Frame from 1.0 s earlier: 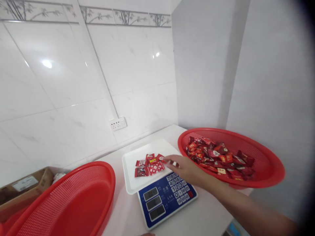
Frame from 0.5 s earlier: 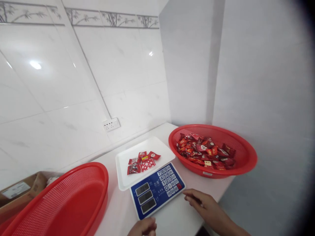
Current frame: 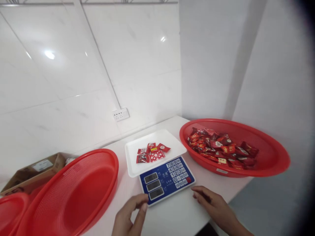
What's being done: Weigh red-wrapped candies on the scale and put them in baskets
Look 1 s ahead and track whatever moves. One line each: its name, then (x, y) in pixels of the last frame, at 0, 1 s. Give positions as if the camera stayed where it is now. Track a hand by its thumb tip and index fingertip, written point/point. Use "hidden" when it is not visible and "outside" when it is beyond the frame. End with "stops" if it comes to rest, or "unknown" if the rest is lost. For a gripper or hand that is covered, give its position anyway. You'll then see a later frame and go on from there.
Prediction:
left hand: (145, 201)/(146, 196) (143, 153)/(141, 151)

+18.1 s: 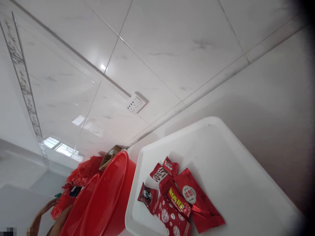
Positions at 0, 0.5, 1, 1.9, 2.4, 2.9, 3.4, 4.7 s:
bunch of assorted red candy packets: (168, 200) (168, 200) (168, 200) (157, 189) (166, 186) (163, 171) (159, 167) (106, 213)

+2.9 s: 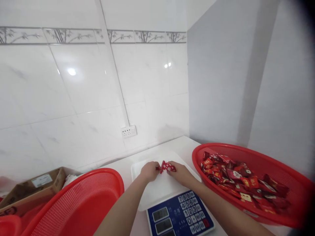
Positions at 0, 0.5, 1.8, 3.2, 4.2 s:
bunch of assorted red candy packets: (165, 167) (165, 164) (156, 177) hidden (106, 211)
left hand: (162, 172)/(160, 168) (161, 169)/(160, 165) (155, 168)/(158, 168) (166, 191)/(161, 177) (145, 176)/(145, 173)
right hand: (169, 171)/(166, 169) (167, 168)/(166, 166) (157, 189)/(155, 164) (243, 201)/(223, 180) (172, 160)/(174, 160)

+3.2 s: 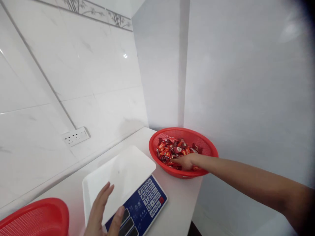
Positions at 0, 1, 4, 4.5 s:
handful of small red candies: hidden (136, 159) (119, 177) (119, 177)
left hand: (117, 203)/(112, 187) (88, 197)/(92, 191) unknown
right hand: (183, 171)/(171, 160) (127, 160)/(130, 158) (176, 140)/(181, 144) (179, 164)/(172, 154)

